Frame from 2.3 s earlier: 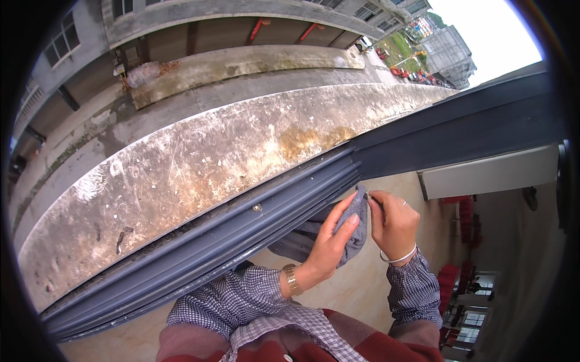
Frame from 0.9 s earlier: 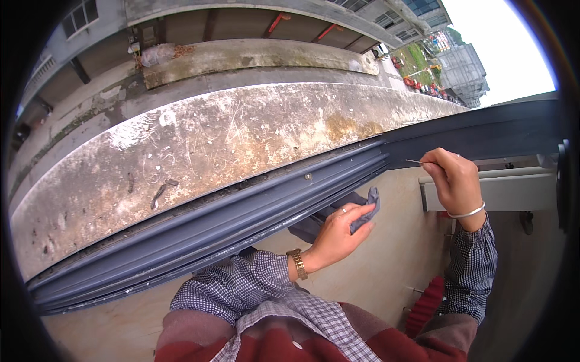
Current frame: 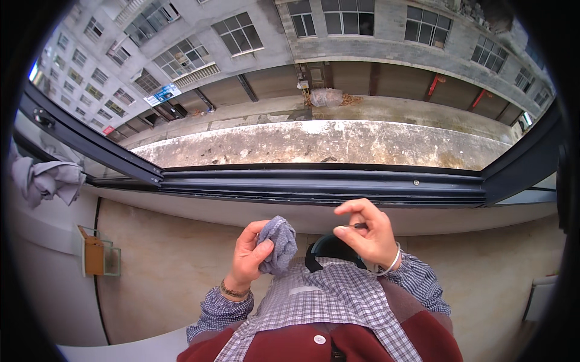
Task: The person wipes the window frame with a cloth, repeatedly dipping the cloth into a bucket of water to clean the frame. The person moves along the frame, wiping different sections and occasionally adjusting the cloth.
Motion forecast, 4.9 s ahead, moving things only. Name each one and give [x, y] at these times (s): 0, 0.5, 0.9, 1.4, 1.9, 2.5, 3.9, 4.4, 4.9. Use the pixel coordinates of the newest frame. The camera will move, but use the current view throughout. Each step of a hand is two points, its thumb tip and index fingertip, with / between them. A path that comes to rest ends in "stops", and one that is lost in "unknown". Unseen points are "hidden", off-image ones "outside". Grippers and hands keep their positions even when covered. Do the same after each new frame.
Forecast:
grey-blue cleaning cloth: [278, 244] [366, 249] [402, 235] [414, 242] [412, 231] [412, 220] [277, 227] [318, 225] [296, 268]
small black-handled screwdriver: [355, 226] [401, 220] [430, 214] [450, 224] [439, 215] hidden hidden [335, 199] [354, 235]
left hand: [270, 245]/[275, 224] [361, 244]/[372, 230] [395, 247]/[397, 237] [409, 253]/[414, 234] [410, 234]/[405, 220] [402, 233]/[404, 216] [275, 216]/[269, 207] [318, 237]/[312, 226] [294, 253]/[291, 246]
right hand: [337, 232]/[339, 212] [372, 240]/[369, 236] [430, 208]/[432, 205] [456, 228]/[458, 221] [444, 221]/[446, 213] [435, 207]/[434, 204] [275, 200]/[270, 194] [338, 203]/[338, 196] [361, 242]/[360, 235]

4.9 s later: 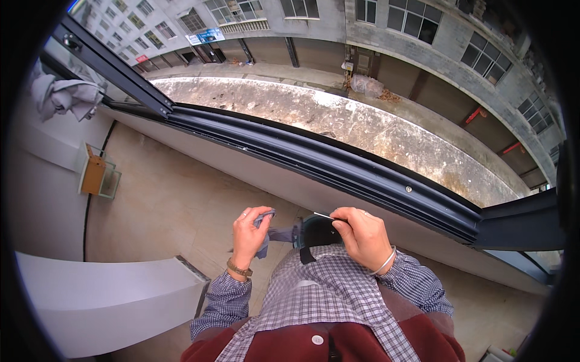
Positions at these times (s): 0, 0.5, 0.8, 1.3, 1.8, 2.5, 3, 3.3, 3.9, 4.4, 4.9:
grey-blue cleaning cloth: [266, 231] [256, 239] [265, 237] [287, 235] [361, 226] [360, 219] [361, 217] [360, 219] [341, 208] [339, 209] [299, 194]
small black-handled screwdriver: [327, 217] [286, 207] [297, 207] [307, 216] [401, 197] [387, 205] hidden hidden hidden hidden hidden
left hand: [269, 215]/[268, 208] [246, 230]/[241, 224] [254, 227]/[251, 221] [273, 226]/[268, 218] [355, 218]/[358, 214] [351, 213]/[353, 211] [355, 211]/[357, 209] [354, 212]/[355, 211] [335, 201]/[333, 202] [334, 200]/[333, 201] [291, 184]/[288, 184]
right hand: [332, 227]/[333, 219] [297, 228]/[286, 215] [302, 217]/[294, 199] [304, 220]/[306, 212] [398, 211]/[404, 197] [391, 213]/[396, 212] [390, 213]/[393, 210] [390, 215]/[389, 207] [370, 199]/[370, 196] [368, 203]/[369, 198] [320, 187]/[315, 177]

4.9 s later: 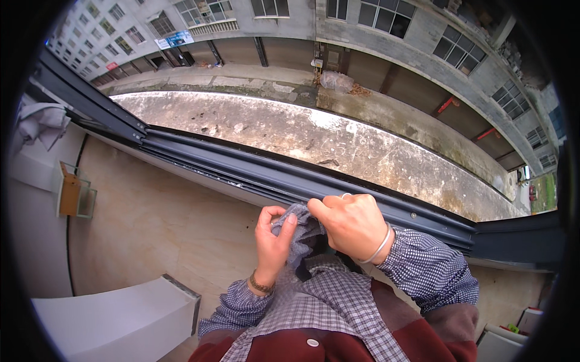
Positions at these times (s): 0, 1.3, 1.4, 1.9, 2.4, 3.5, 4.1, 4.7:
grey-blue cleaning cloth: [303, 228] [165, 215] [164, 237] [186, 264] [206, 259] [293, 224] [286, 225] [255, 206]
small black-handled screwdriver: hidden [166, 201] [169, 208] [185, 242] [218, 239] [315, 213] hidden hidden
left hand: [292, 216]/[287, 215] [159, 213]/[152, 207] [157, 228]/[151, 222] [174, 254]/[170, 250] [187, 246]/[187, 247] [284, 221]/[278, 217] [286, 222]/[280, 217] [256, 200]/[249, 201]
right hand: [326, 221]/[322, 212] [171, 200]/[172, 197] [185, 207]/[186, 203] [196, 245]/[192, 242] [213, 247]/[213, 234] [324, 222]/[325, 216] [308, 223]/[305, 214] [279, 203]/[279, 200]

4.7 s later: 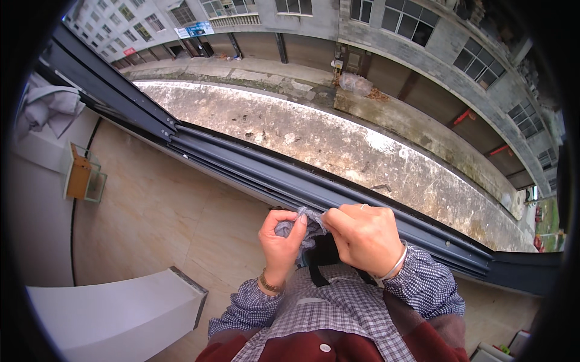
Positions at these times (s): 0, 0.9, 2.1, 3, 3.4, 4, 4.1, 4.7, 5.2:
grey-blue cleaning cloth: [306, 226] [307, 227] [206, 175] [206, 234] [234, 244] [294, 270] [309, 274] [323, 248] [351, 254]
small black-handled screwdriver: hidden hidden hidden [203, 198] [258, 226] [314, 262] [326, 265] [362, 239] [373, 235]
left hand: [303, 217]/[296, 218] [306, 220]/[298, 219] [204, 163]/[201, 163] [200, 220]/[198, 215] [229, 245]/[220, 238] [295, 272]/[276, 264] [306, 273]/[286, 268] [318, 237]/[302, 248] [348, 260]/[331, 264]
right hand: [336, 228]/[337, 225] [331, 227]/[331, 222] [202, 152]/[200, 146] [210, 201]/[211, 194] [247, 232]/[247, 224] [320, 258]/[316, 252] [333, 259]/[331, 253] [373, 248]/[373, 241] [381, 250]/[378, 239]

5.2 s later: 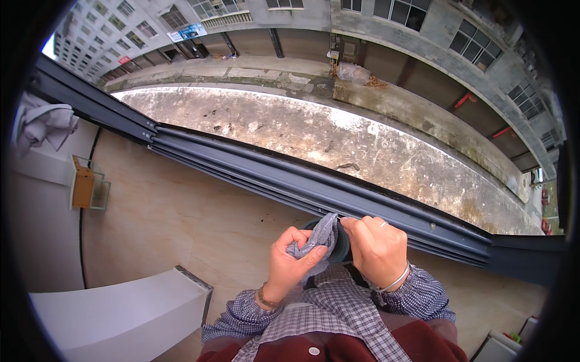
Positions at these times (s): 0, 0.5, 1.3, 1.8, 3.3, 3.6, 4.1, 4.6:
grey-blue cleaning cloth: [320, 239] [321, 238] [232, 195] [194, 174] [194, 237] [225, 244] [292, 266] [317, 265]
small black-handled screwdriver: [341, 218] [339, 214] hidden hidden [220, 207] [243, 228] [324, 262] [363, 272]
left hand: [319, 246]/[301, 250] [321, 232]/[310, 238] [227, 184]/[224, 194] [184, 161]/[186, 170] [181, 231]/[175, 230] [216, 240]/[213, 225] [292, 276]/[286, 263] [323, 272]/[302, 261]
right hand: [351, 235]/[346, 222] [351, 222]/[351, 218] [237, 176]/[232, 165] [188, 150]/[184, 143] [225, 213]/[219, 203] [234, 241]/[237, 228] [312, 272]/[316, 260] [348, 278]/[354, 258]

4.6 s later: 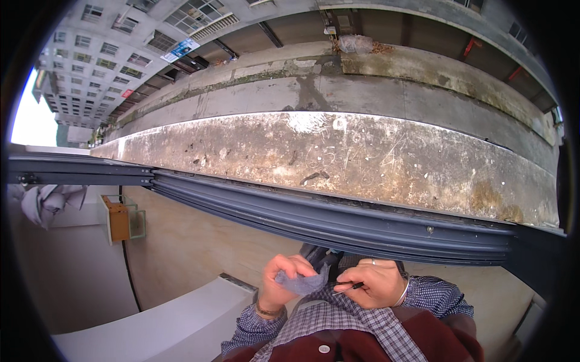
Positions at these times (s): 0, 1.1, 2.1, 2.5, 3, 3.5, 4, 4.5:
grey-blue cleaning cloth: [305, 279] [400, 276] [389, 271] [332, 259] [239, 227] [185, 202] [183, 197] [249, 215]
small black-handled screwdriver: [351, 285] [432, 265] hidden hidden hidden hidden hidden hidden
left hand: [311, 285]/[290, 276] [374, 295]/[400, 276] [377, 283]/[393, 267] [336, 270]/[337, 257] [249, 232]/[240, 221] [181, 198]/[174, 192] [176, 192]/[170, 187] [254, 222]/[248, 211]
right hand: [337, 290]/[338, 272] [427, 270]/[429, 259] [428, 264]/[425, 258] [357, 252]/[355, 246] [241, 213]/[238, 207] [174, 181]/[173, 178] [174, 175]/[171, 172] [251, 202]/[247, 197]

